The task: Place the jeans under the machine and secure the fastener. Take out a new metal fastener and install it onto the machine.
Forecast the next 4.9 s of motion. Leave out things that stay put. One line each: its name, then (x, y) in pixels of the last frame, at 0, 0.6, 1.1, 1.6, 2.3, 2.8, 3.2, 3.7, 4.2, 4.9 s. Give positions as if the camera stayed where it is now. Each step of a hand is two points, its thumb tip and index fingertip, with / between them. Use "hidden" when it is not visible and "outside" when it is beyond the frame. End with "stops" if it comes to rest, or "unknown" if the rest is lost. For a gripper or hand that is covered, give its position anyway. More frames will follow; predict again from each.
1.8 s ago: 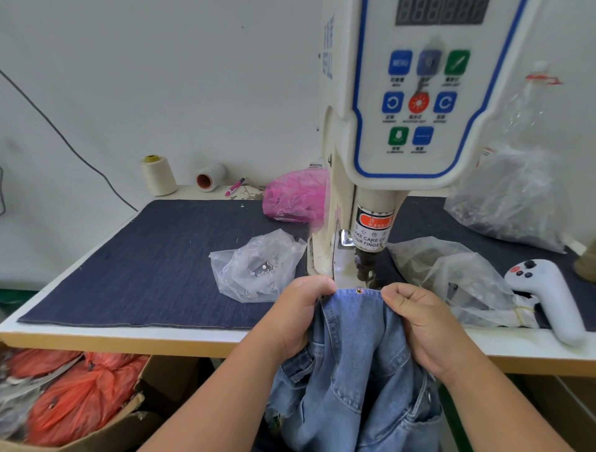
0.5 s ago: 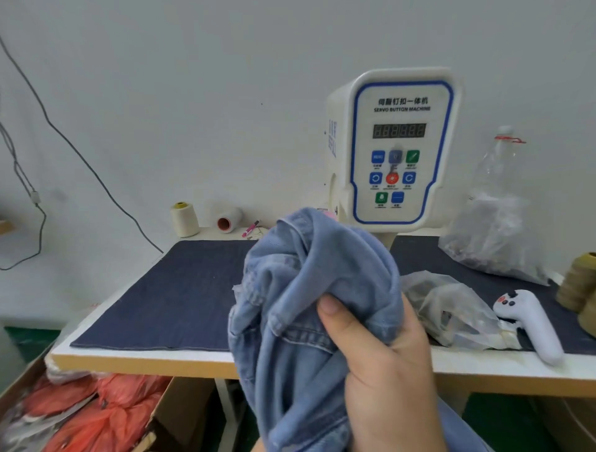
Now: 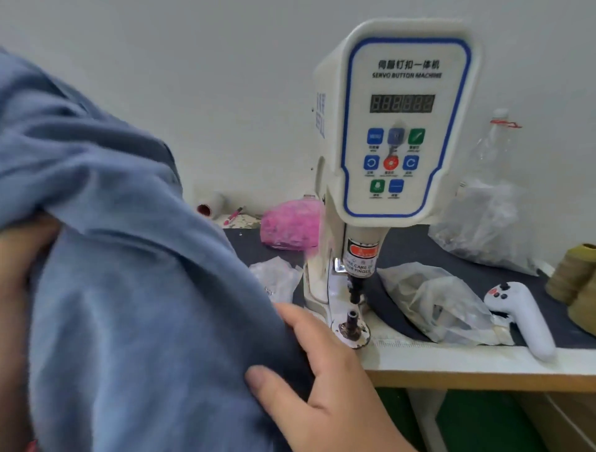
light blue denim jeans: (140, 289) (166, 321) (149, 322) stops
right hand: (244, 384)/(249, 299) (330, 414)/(325, 403) (404, 316)/(396, 311) (404, 320)/(399, 317) (406, 321)/(400, 319) (407, 321)/(401, 321) (408, 323)/(403, 322) (407, 320)/(403, 321) (409, 320)/(403, 321) (445, 318)/(444, 326)

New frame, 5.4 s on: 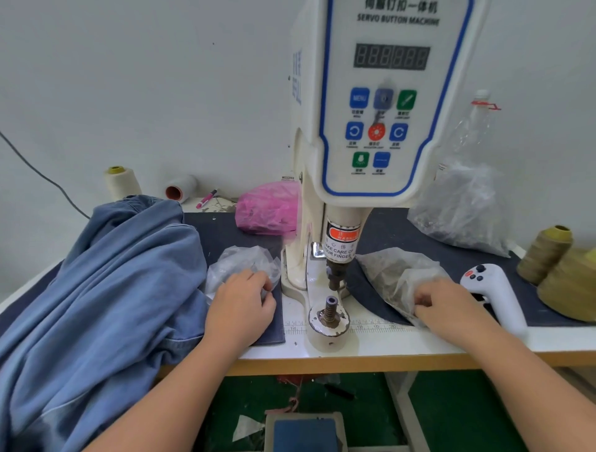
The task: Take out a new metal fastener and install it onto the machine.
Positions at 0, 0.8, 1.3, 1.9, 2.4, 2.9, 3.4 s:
small brass rivet cap: hidden hidden (395, 288) (341, 287) (334, 289) (334, 288) hidden
right hand: (422, 308)/(413, 316) (422, 294)/(418, 305) (397, 279)/(397, 280) (341, 296)/(338, 290) (334, 293)/(341, 275) (339, 303)/(342, 279) (352, 310)/(346, 284)

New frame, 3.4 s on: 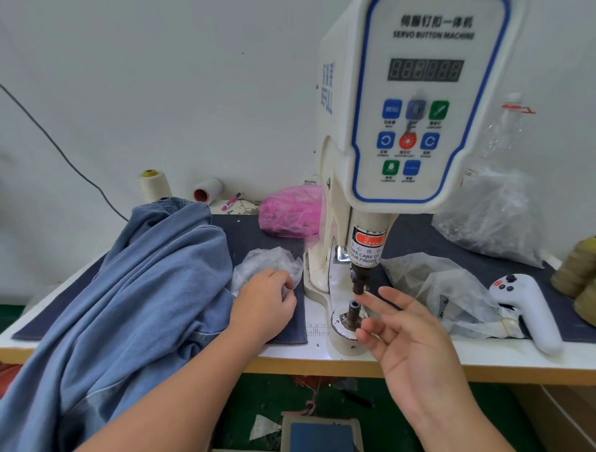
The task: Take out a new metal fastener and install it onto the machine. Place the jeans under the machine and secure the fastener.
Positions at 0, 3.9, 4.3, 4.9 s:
light blue denim jeans: (140, 312) (274, 366) (316, 374) (365, 388)
left hand: (289, 287)/(291, 284) (211, 318)/(262, 260) (280, 301)/(341, 354) (330, 427)/(303, 362)
right hand: (377, 315)/(371, 289) (370, 353)/(328, 301) (349, 340)/(343, 309) (436, 351)/(436, 326)

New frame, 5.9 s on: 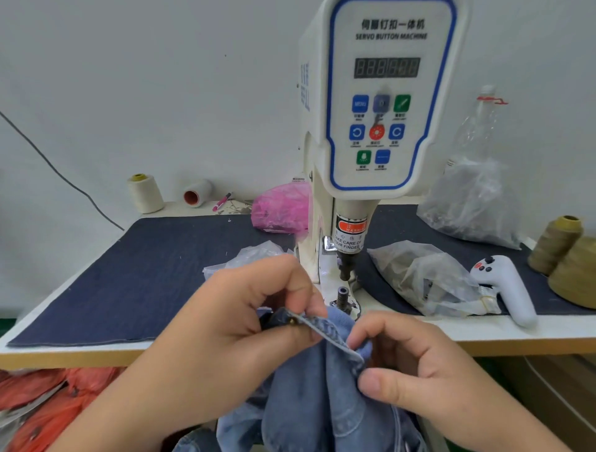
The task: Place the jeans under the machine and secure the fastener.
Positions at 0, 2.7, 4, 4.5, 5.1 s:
light blue denim jeans: (321, 387) (315, 388) (331, 364) (334, 352) (332, 347)
left hand: (326, 329)/(297, 323) (318, 346)/(305, 321) (324, 355)/(334, 346) (325, 302)/(334, 313) (323, 277)/(312, 295)
right hand: (357, 390)/(346, 358) (326, 426)/(310, 389) (371, 318)/(369, 301) (366, 308)/(344, 303) (360, 286)/(367, 277)

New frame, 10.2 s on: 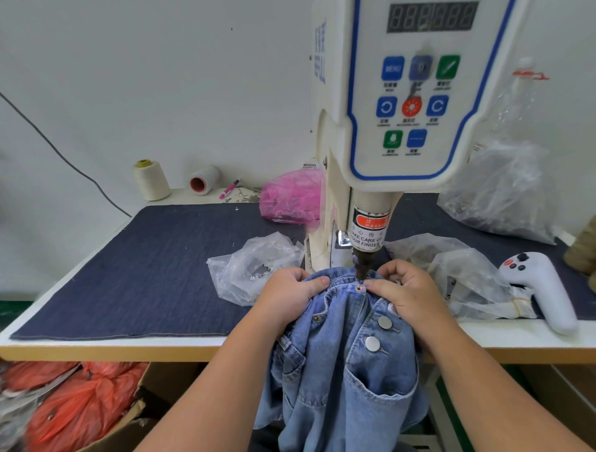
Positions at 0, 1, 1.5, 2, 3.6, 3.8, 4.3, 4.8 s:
light blue denim jeans: (342, 362) (339, 376) (333, 401) hidden hidden hidden (405, 418) (333, 392)
left hand: (328, 278)/(319, 289) (331, 302)/(327, 309) (339, 272)/(337, 263) unknown
right hand: (361, 282)/(372, 279) (375, 326)/(383, 309) outside/(358, 384) unknown

